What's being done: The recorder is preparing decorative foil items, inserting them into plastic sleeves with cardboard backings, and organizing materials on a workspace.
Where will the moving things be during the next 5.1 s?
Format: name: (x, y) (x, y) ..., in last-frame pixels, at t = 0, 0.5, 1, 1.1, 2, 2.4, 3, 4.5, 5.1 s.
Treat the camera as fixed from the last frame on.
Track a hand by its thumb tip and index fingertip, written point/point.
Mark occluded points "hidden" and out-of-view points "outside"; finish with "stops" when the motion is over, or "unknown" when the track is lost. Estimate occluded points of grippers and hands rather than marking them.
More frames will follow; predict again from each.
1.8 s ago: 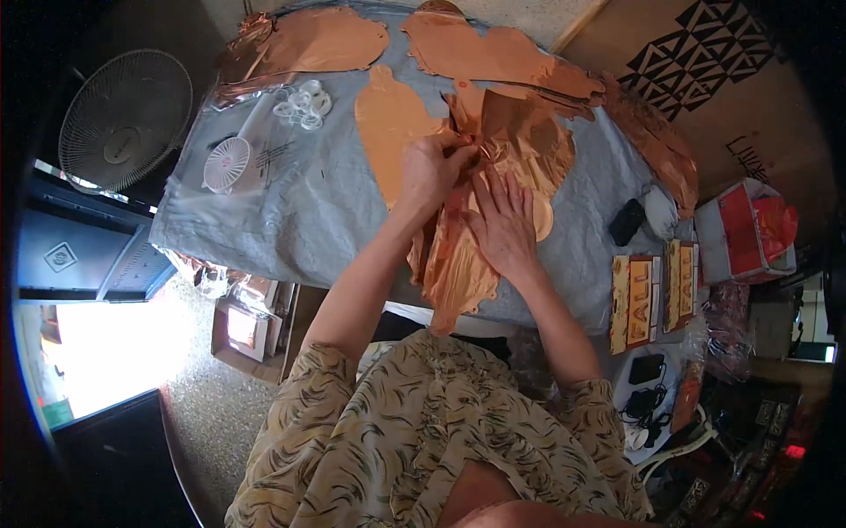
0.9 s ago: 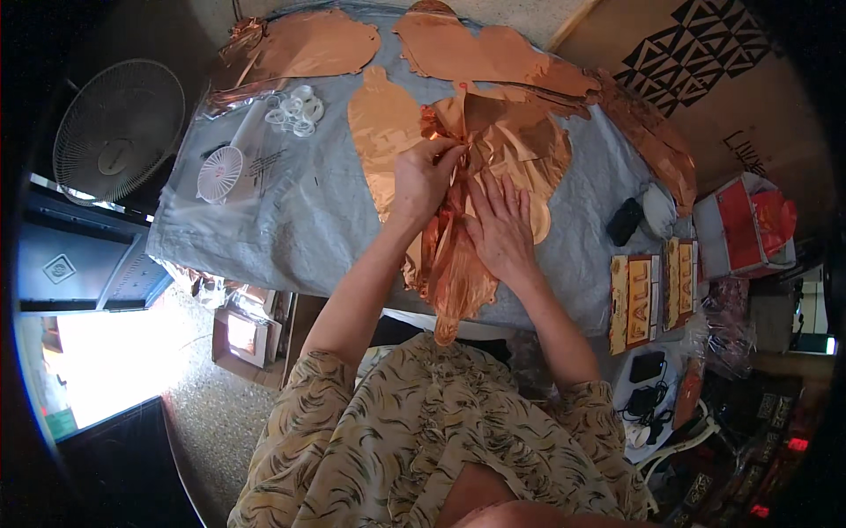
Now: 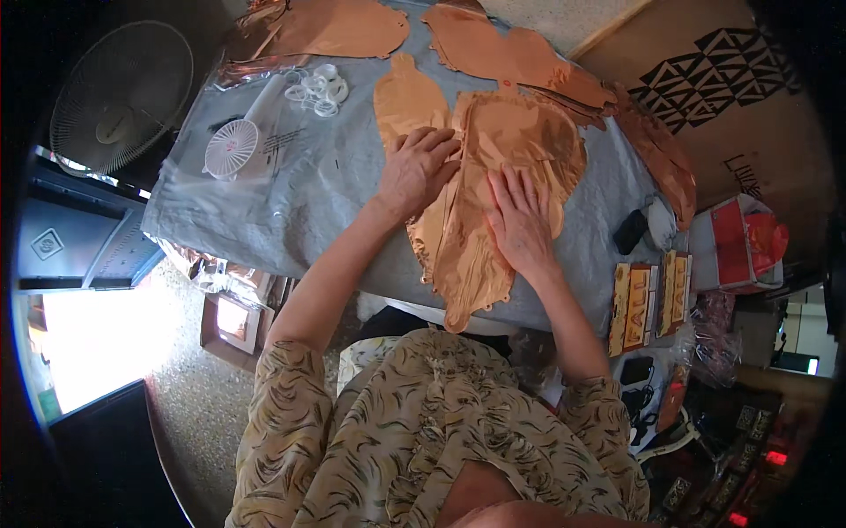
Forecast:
copper foil balloon: (478, 191) (478, 190) (473, 197) (472, 194) (469, 197) (462, 194) (463, 187) stops
left hand: (456, 165)/(457, 142) (455, 163)/(456, 135) (435, 210)/(431, 191) (438, 231)/(431, 212) (445, 217)/(432, 198) (438, 209)/(425, 193) (428, 213)/(421, 196) (425, 212)/(422, 195) (429, 214)/(434, 192)

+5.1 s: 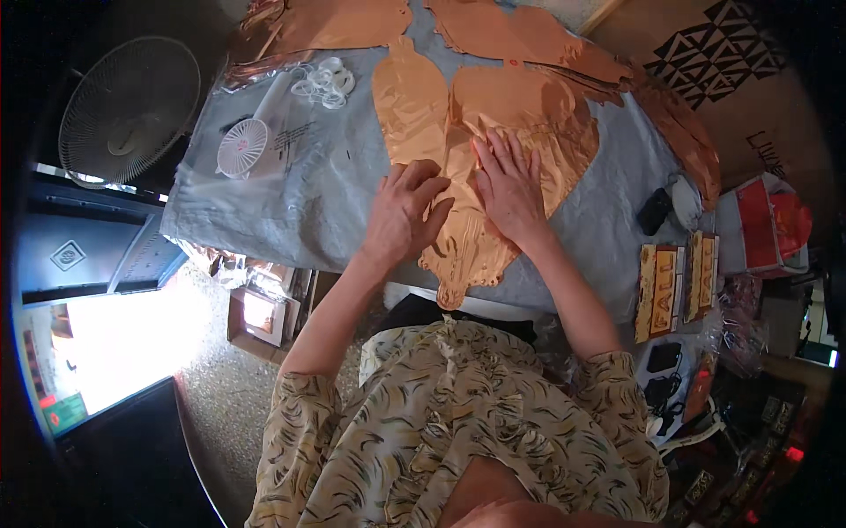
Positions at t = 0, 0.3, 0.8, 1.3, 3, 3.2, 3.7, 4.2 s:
copper foil balloon: (473, 169) (472, 166) (472, 164) (483, 162) (496, 167) (492, 166) (493, 170) (493, 174)
left hand: (444, 201)/(448, 178) (464, 156)/(471, 118) (452, 150)/(441, 112) (408, 143)/(384, 139) (459, 134)/(478, 112) (462, 138)/(479, 116) (471, 165)/(480, 115) (474, 183)/(479, 115)

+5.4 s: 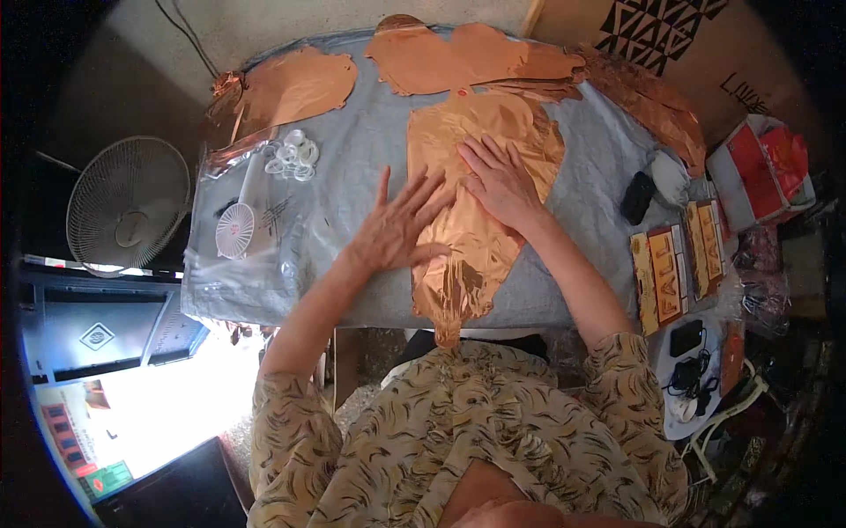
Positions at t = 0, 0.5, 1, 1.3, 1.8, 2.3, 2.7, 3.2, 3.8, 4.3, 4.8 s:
left hand: (448, 251)/(448, 189) (474, 227)/(462, 164) (471, 172)/(455, 130) (473, 173)/(457, 131) (475, 172)/(473, 140) stops
right hand: (467, 179)/(463, 144) (465, 177)/(462, 142) (466, 179)/(460, 142) (469, 178)/(464, 142) (544, 111)/(556, 111) (525, 89)/(533, 93) (479, 82)/(484, 79) (513, 148)/(513, 114) (507, 173)/(512, 136) (496, 177)/(503, 141) (492, 177)/(493, 138)

